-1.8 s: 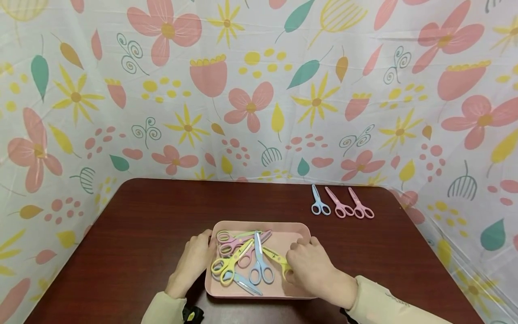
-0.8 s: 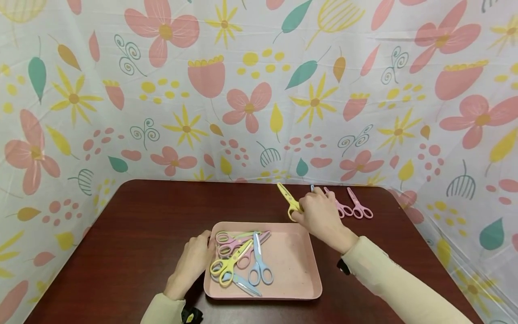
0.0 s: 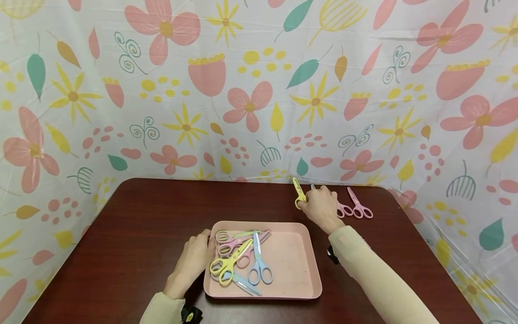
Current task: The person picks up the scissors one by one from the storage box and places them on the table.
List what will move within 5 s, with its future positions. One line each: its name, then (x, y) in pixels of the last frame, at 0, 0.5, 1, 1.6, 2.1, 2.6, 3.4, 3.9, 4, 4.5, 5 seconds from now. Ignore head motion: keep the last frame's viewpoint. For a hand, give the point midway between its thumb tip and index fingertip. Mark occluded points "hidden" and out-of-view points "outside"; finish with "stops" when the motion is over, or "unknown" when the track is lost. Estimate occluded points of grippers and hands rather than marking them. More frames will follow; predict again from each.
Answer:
right hand: (313, 205) (311, 204) (308, 204) (309, 207) (310, 204) (307, 197) (282, 226) (276, 263) (275, 271) (272, 278) (276, 278)

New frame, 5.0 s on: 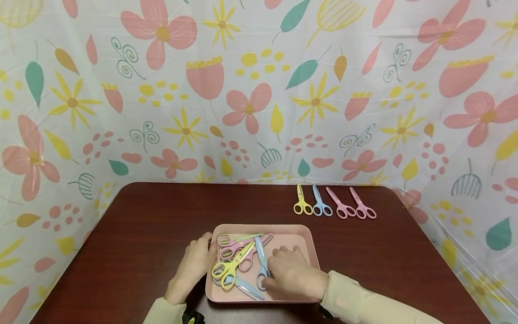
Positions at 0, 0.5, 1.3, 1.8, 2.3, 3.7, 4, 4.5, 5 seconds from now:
blue scissors: (262, 263) (269, 261) (273, 241) (277, 212) (282, 200) stops
right hand: (278, 282) (289, 275) (300, 253) (298, 225) (299, 209) (289, 203) (289, 202) (292, 202) (293, 199)

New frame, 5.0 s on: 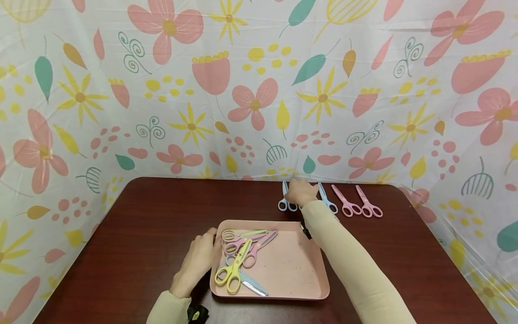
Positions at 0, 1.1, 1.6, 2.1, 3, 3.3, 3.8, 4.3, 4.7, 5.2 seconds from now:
right hand: (298, 196) (274, 210) (274, 221) (283, 235) (301, 232) (312, 232) (325, 238) (325, 246) stops

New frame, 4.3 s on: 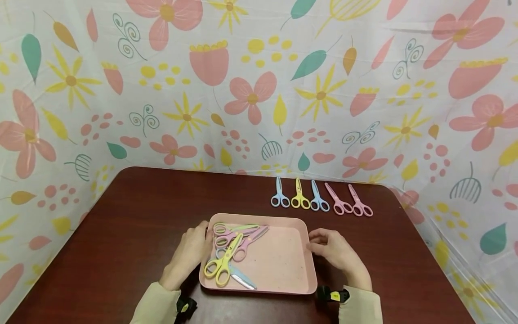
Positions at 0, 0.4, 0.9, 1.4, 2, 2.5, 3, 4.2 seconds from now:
yellow scissors: (225, 260) (225, 260) (225, 260) (225, 260) (227, 259) (227, 258) (229, 259) (242, 232)
left hand: (220, 229) (220, 231) (220, 226) (221, 232) (228, 264) (228, 273) (224, 269) (239, 243)

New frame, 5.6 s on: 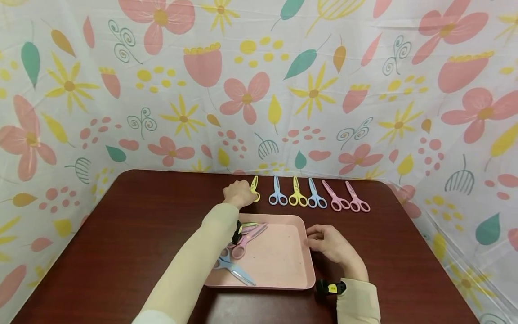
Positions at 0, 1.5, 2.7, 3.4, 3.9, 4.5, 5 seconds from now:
left hand: (260, 197) (267, 198) (245, 213) (230, 236) (229, 236) (227, 236) (229, 240)

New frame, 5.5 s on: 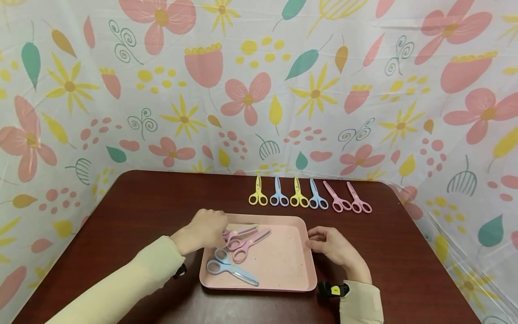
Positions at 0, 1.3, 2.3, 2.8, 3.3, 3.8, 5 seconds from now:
lilac-pink scissors: (233, 234) (234, 190) (239, 188) stops
left hand: (227, 235) (237, 201) (246, 195) (249, 195) (249, 196) (249, 196) (243, 199)

